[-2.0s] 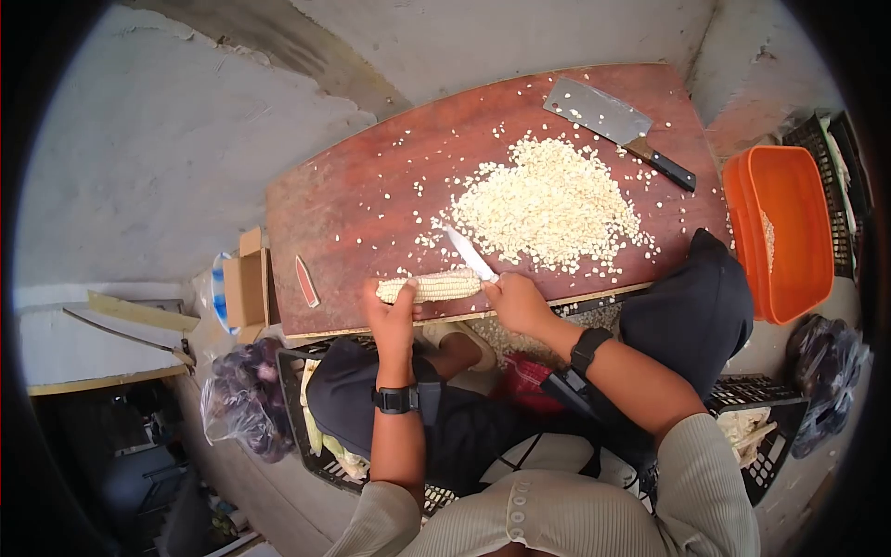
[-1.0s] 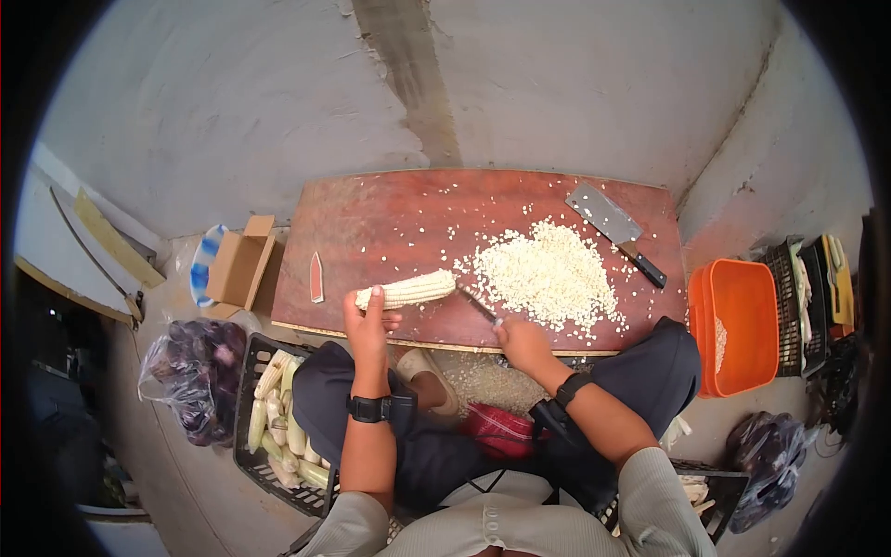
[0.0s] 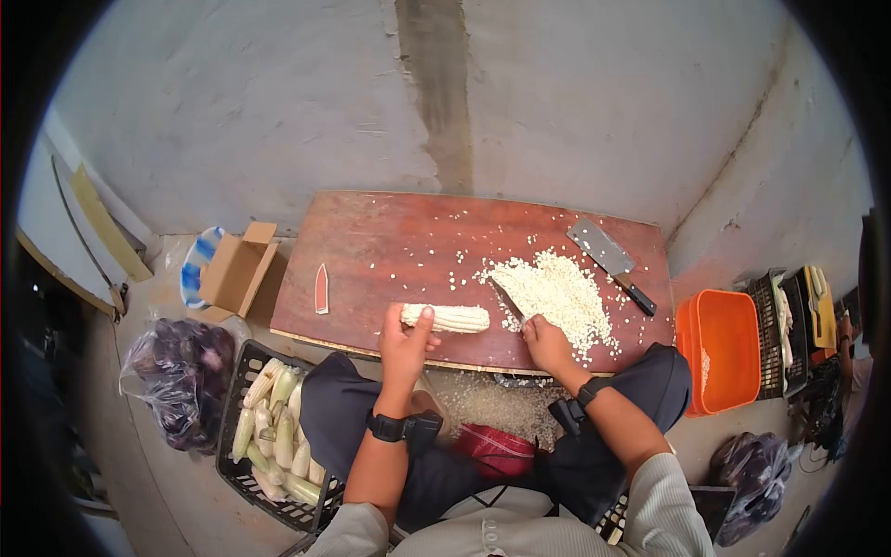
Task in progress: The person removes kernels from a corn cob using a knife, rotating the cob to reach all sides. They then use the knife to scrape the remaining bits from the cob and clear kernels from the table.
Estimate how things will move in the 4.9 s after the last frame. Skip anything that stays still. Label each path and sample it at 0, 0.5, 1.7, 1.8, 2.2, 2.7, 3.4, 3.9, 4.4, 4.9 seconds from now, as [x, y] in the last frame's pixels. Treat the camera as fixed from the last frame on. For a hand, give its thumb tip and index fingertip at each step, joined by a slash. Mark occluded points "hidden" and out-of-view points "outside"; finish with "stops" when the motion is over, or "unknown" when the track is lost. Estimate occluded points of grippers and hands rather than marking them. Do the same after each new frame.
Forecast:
white corn cob: [444, 317] [480, 323] [481, 317] [484, 319] [484, 322] [485, 323] [482, 324] [481, 322] [487, 326] [479, 323]
small pointed knife: [515, 311] [498, 320] [501, 342] [503, 342] [491, 336] [486, 319] [495, 345] [489, 336] [489, 323] [494, 344]
left hand: [428, 308]/[419, 310] [478, 321]/[464, 312] [472, 312]/[461, 305] [476, 315]/[462, 310] [475, 322]/[462, 316] [479, 324]/[467, 314] [474, 314]/[459, 307] [472, 316]/[459, 313] [481, 322]/[467, 320] [471, 315]/[457, 314]
right hand: [527, 326]/[533, 325] [516, 341]/[517, 333] [510, 357]/[520, 357] [509, 355]/[520, 354] [494, 349]/[507, 349] [492, 340]/[496, 351] [501, 356]/[511, 357] [492, 346]/[504, 351] [489, 341]/[488, 362] [502, 359]/[512, 363]

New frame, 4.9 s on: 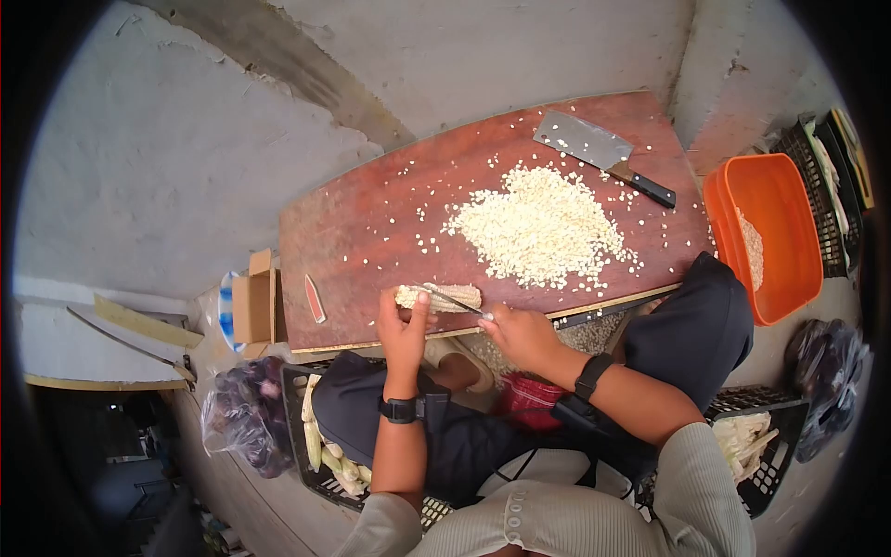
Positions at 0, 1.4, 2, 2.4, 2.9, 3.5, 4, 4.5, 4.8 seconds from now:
small pointed knife: [471, 309] [459, 301] [488, 303] [471, 300] [465, 286] [491, 306] [483, 298] [471, 289] [469, 297]
right hand: [482, 325]/[499, 322] [472, 319]/[489, 317] [493, 314]/[512, 310] [475, 308]/[494, 307] [468, 306]/[484, 326] [502, 317]/[519, 312] [494, 310]/[512, 311] [477, 309]/[492, 327] [479, 312]/[499, 316]

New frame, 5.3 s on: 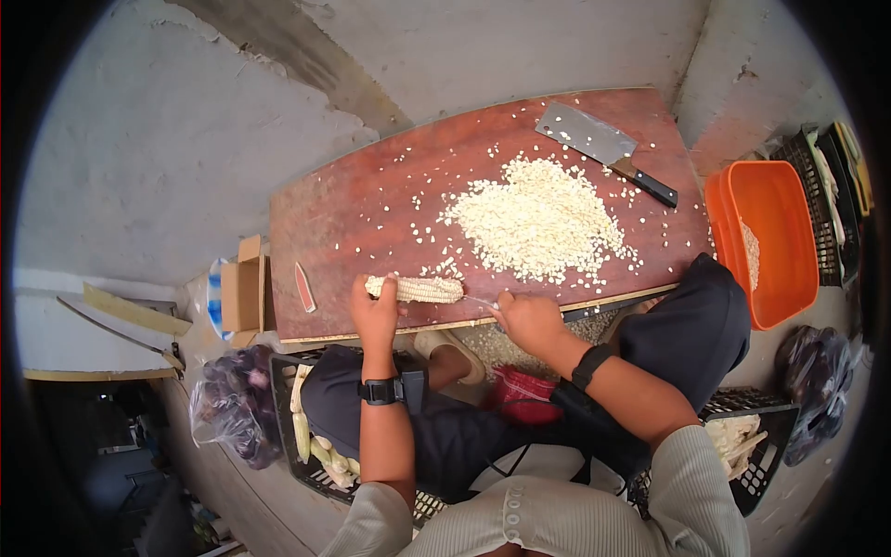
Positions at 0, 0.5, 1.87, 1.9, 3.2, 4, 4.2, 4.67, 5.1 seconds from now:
white corn cob: [415, 288] [416, 287] [413, 289] [413, 289] [420, 291] [425, 286] [435, 290] [417, 292] [417, 290]
small pointed knife: [482, 301] [472, 298] [488, 303] [488, 302] [492, 308] [474, 290] [477, 280] [483, 283] [485, 301]
left hand: [390, 274]/[385, 284] [390, 271]/[384, 281] [383, 272]/[373, 279] [383, 271]/[373, 279] [393, 270]/[380, 280] [404, 266]/[388, 274] [415, 269]/[401, 282] [388, 273]/[380, 286] [382, 271]/[383, 285]
right hand: [492, 311]/[511, 309] [480, 307]/[497, 305] [498, 316]/[515, 309] [499, 315]/[515, 309] [498, 321]/[518, 317] [480, 306]/[498, 318] [479, 297]/[490, 323] [494, 301]/[510, 303] [496, 316]/[511, 312]

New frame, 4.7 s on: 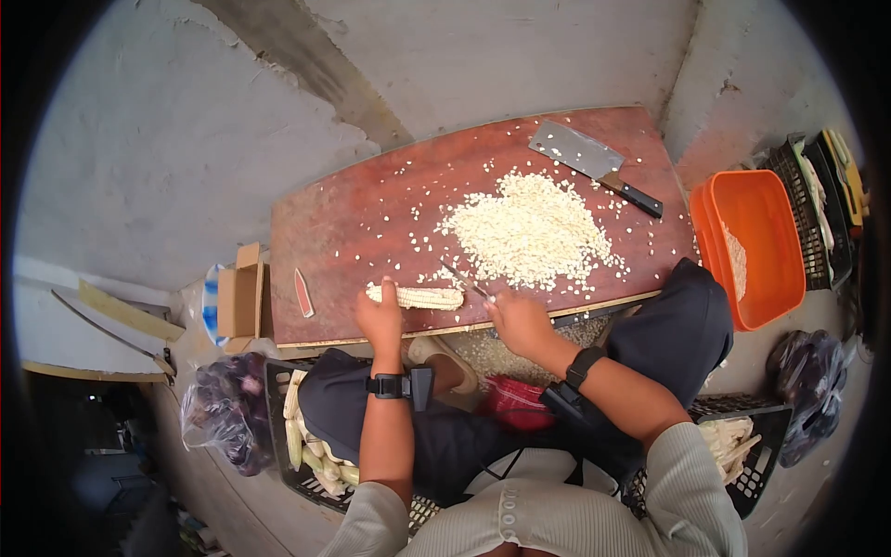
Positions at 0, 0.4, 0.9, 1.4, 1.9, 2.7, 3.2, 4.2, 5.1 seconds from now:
white corn cob: [415, 297] [414, 296] [415, 295] [429, 295] [433, 292] [434, 285] stops
small pointed knife: [477, 288] [480, 307] [466, 294] [472, 270] [454, 300] [463, 297] [459, 296] [452, 306] [442, 290]
left hand: [387, 277]/[379, 290] [381, 276]/[381, 290] [389, 277]/[375, 286] [397, 284]/[400, 287] [421, 290]/[408, 278] [419, 284]/[409, 269] [421, 283]/[411, 277] [413, 283]/[410, 278] [416, 282]/[412, 291]
right hand: [488, 304]/[503, 307] [490, 321]/[504, 317] [474, 309]/[490, 310] [476, 294]/[487, 303] [463, 316]/[480, 310] [473, 310]/[489, 305] [465, 308]/[484, 305] [463, 321]/[483, 323] [449, 304]/[467, 308]

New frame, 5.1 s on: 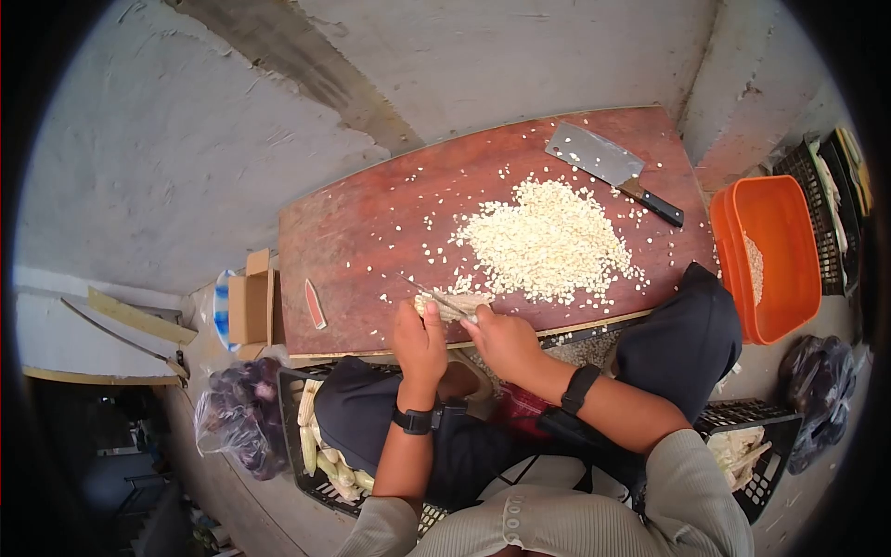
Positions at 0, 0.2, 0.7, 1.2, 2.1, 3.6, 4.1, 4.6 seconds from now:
white corn cob: [452, 305] [451, 306] [448, 308] [448, 302] [457, 302] [472, 302] [456, 311] [443, 304]
small pointed knife: [458, 309] [447, 298] [469, 322] [501, 322] [465, 292] [481, 300] [474, 301] [498, 314]
left hand: [431, 303]/[426, 311] [428, 304]/[422, 312] [415, 298]/[417, 310] [417, 290]/[415, 300] [444, 295]/[432, 306] [466, 295]/[447, 303] [440, 301]/[427, 310] [411, 294]/[406, 304]
right hand: [465, 324]/[484, 327] [457, 323]/[473, 327] [478, 338]/[497, 338] [511, 332]/[527, 328] [475, 316]/[490, 326] [492, 316]/[510, 316] [484, 326]/[498, 332] [512, 326]/[531, 318]

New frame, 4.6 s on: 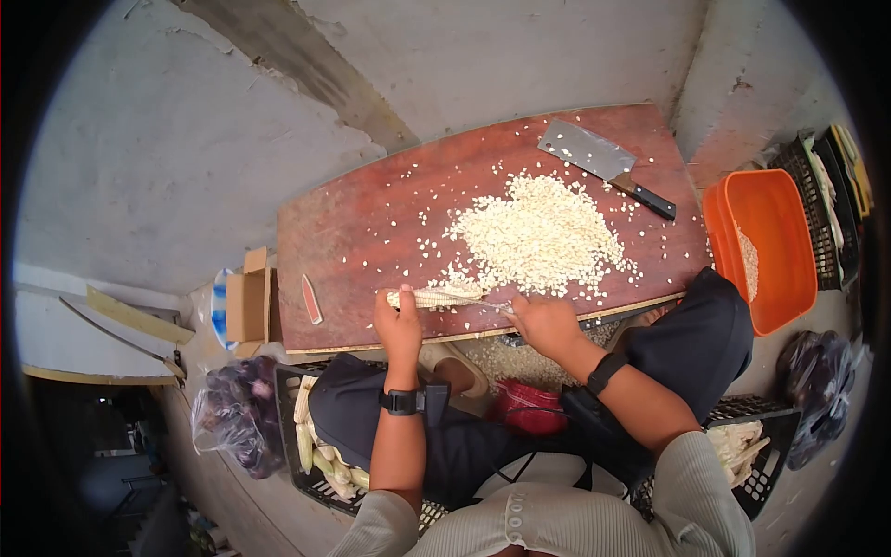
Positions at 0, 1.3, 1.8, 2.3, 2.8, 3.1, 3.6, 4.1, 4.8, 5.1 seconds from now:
white corn cob: [437, 297] [440, 295] [372, 295] [376, 317] [413, 320] [438, 314] [448, 306] [447, 303] [446, 294] [451, 296]
small pointed knife: [491, 306] [491, 279] [463, 333] [488, 292] [519, 271] [476, 304] [466, 316] [476, 322] [462, 299] [467, 301]
left hand: [405, 286]/[401, 296] [408, 283]/[404, 293] [335, 302]/[344, 311] [337, 315]/[346, 321] [379, 306]/[386, 313] [430, 302]/[419, 307] [426, 300]/[428, 302] [422, 297]/[424, 300] [430, 293]/[422, 297] [442, 302]/[424, 297]
right hand: [506, 317]/[524, 310] [501, 292]/[515, 294] [480, 343]/[494, 342] [506, 306]/[522, 310] [534, 294]/[551, 301] [496, 327]/[504, 317] [487, 338]/[496, 325] [489, 340]/[503, 332] [480, 323]/[492, 319] [483, 326]/[495, 321]

